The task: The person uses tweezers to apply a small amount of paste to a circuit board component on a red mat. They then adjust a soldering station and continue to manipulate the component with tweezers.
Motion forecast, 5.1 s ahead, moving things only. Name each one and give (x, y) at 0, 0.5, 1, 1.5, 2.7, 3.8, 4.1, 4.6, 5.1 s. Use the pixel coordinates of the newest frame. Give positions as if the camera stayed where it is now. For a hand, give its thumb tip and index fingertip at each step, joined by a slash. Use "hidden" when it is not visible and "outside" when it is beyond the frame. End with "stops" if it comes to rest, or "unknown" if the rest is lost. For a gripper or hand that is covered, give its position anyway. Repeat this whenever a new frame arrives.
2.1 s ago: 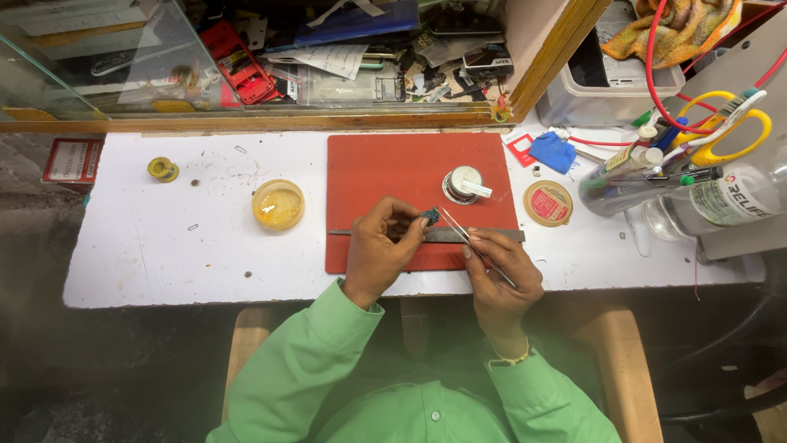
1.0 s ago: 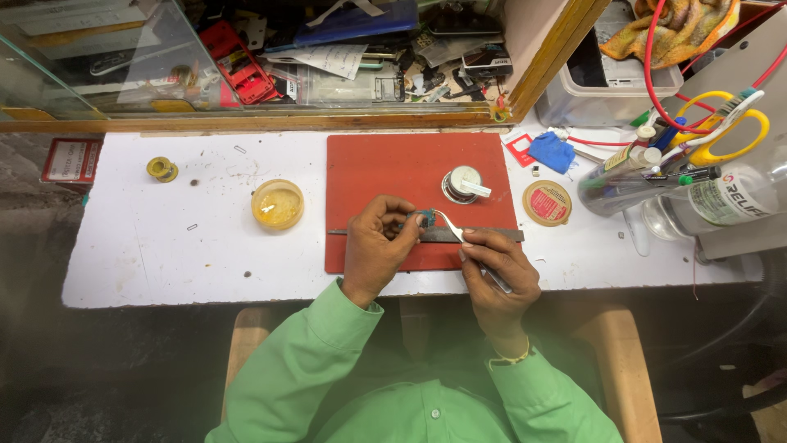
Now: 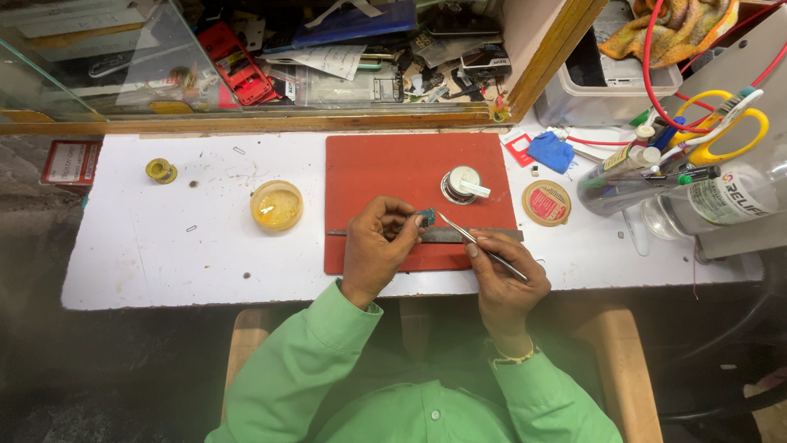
small blue circuit board: (425, 218) (427, 218) (428, 218) (426, 218) (426, 215) (279, 158) (279, 161) (277, 162) (258, 157)
curved metal tweezers: (482, 246) (479, 247) (478, 248) (484, 246) (508, 242) (302, 198) (302, 196) (297, 197) (420, 207)
left hand: (419, 217)/(413, 213) (421, 219)/(415, 214) (421, 219)/(416, 215) (420, 219)/(414, 215) (418, 212)/(416, 207) (264, 155)/(263, 155) (266, 157)/(265, 156) (264, 157)/(263, 156) (243, 154)/(239, 153)
right hand: (474, 247)/(481, 237) (470, 248)/(476, 238) (470, 249)/(475, 240) (476, 248)/(482, 239) (500, 238)/(503, 229) (294, 201)/(299, 189) (292, 200)/(293, 190) (277, 201)/(285, 189) (420, 212)/(432, 194)

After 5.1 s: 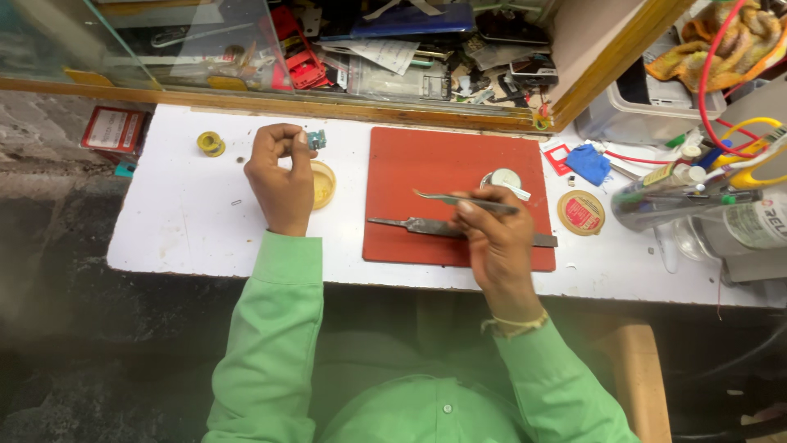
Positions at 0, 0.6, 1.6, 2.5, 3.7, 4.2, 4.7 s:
small blue circuit board: (315, 140) (467, 220) stops
curved metal tweezers: (467, 202) (528, 252) (512, 250) (517, 244) (506, 251) (504, 256) (517, 247)
left hand: (301, 136)/(298, 135) (459, 214)/(454, 212) stops
right hand: (467, 207)/(479, 191) (520, 255)/(538, 251) (503, 250)/(517, 249) (508, 244)/(524, 240) (495, 249)/(506, 253) (491, 249)/(499, 255) (511, 247)/(520, 241)

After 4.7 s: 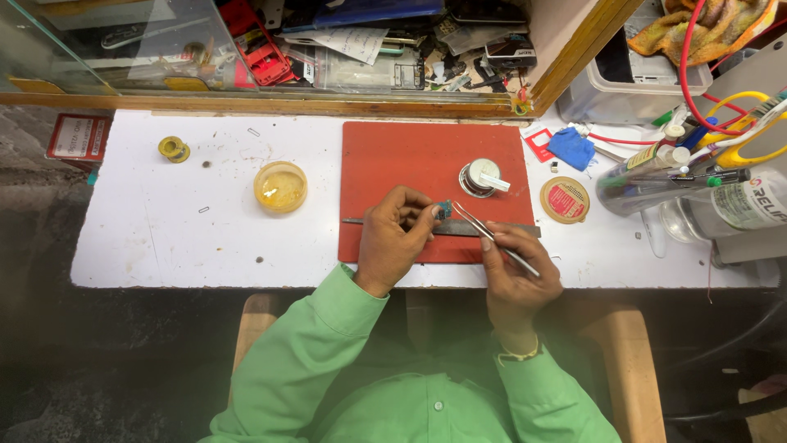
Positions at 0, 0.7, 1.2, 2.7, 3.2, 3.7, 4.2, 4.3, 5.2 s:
small blue circuit board: (443, 210) (444, 207) (449, 209) (456, 220) (454, 216) (447, 212) stops
curved metal tweezers: (496, 240) (497, 237) (507, 231) (512, 218) (517, 218) (512, 227) (493, 244) (490, 244) (478, 248)
left hand: (437, 208)/(429, 209) (438, 209)/(431, 210) (441, 211)/(438, 210) (443, 218)/(448, 213) (443, 213)/(443, 211) (438, 210)/(436, 208) (436, 210)/(433, 205) (437, 211)/(432, 207) (439, 212)/(434, 212)
right hand: (490, 240)/(498, 234) (490, 237)/(499, 234) (504, 227)/(511, 223) (522, 209)/(519, 208) (529, 208)/(525, 208) (510, 232)/(514, 219) (484, 247)/(490, 238) (483, 247)/(488, 237) (474, 247)/(478, 240)

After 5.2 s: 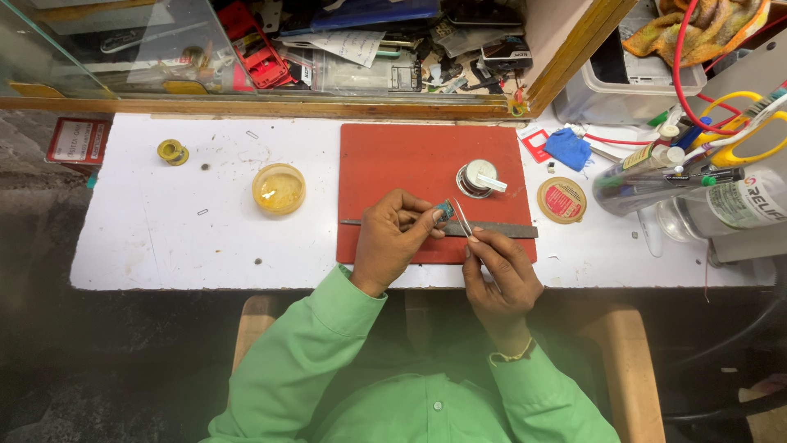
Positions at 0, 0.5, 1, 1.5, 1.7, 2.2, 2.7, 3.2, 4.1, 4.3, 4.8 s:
small blue circuit board: (444, 212) (443, 211) (442, 208) (439, 205) (439, 206) (436, 216) (437, 227) (442, 240) (483, 244) (490, 238) (494, 224)
curved metal tweezers: (475, 246) (471, 246) (472, 249) (492, 240) (497, 235) (535, 197) (527, 195) (529, 205) stops
left hand: (436, 211)/(430, 212) (438, 213)/(432, 215) (436, 212)/(430, 213) (430, 207)/(426, 208) (430, 207)/(427, 207) (431, 206)/(431, 201) (432, 207)/(440, 202) (442, 219)/(447, 208) (457, 258)/(455, 225) (448, 275)/(445, 239) (438, 253)/(447, 234)
right hand: (470, 246)/(475, 238) (468, 248)/(469, 242) (470, 251)/(469, 245) (488, 244)/(494, 236) (497, 239)/(503, 231) (536, 196)/(540, 193) (523, 208)/(529, 202) (451, 256)/(466, 236) (489, 263)/(516, 245) (498, 259)/(524, 240) (504, 242)/(528, 220)

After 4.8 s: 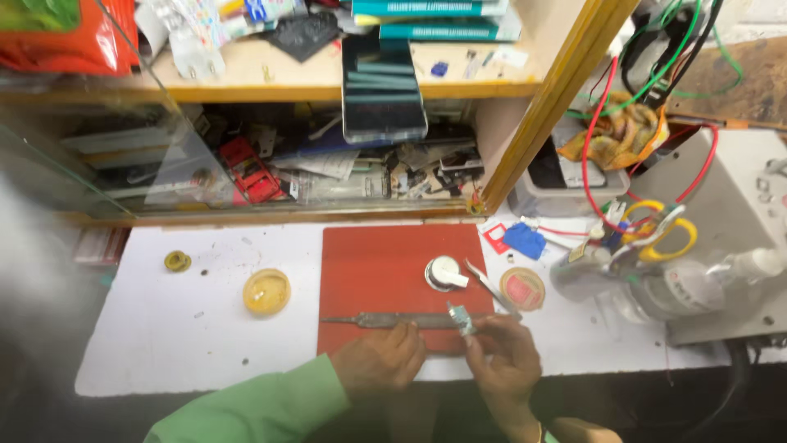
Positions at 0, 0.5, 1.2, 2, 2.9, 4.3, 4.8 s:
small blue circuit board: (461, 320) (466, 369) (432, 380) (429, 381) (429, 381) (429, 381) hidden
left hand: (408, 352)/(416, 334) (421, 375)/(415, 363) (419, 378)/(413, 366) (367, 423)/(365, 414) outside/(220, 417) (280, 399)/(245, 389) unknown
right hand: (470, 338)/(489, 317) (472, 393)/(493, 381) (431, 391)/(445, 386) (520, 408)/(542, 401) outside/(614, 430) unknown

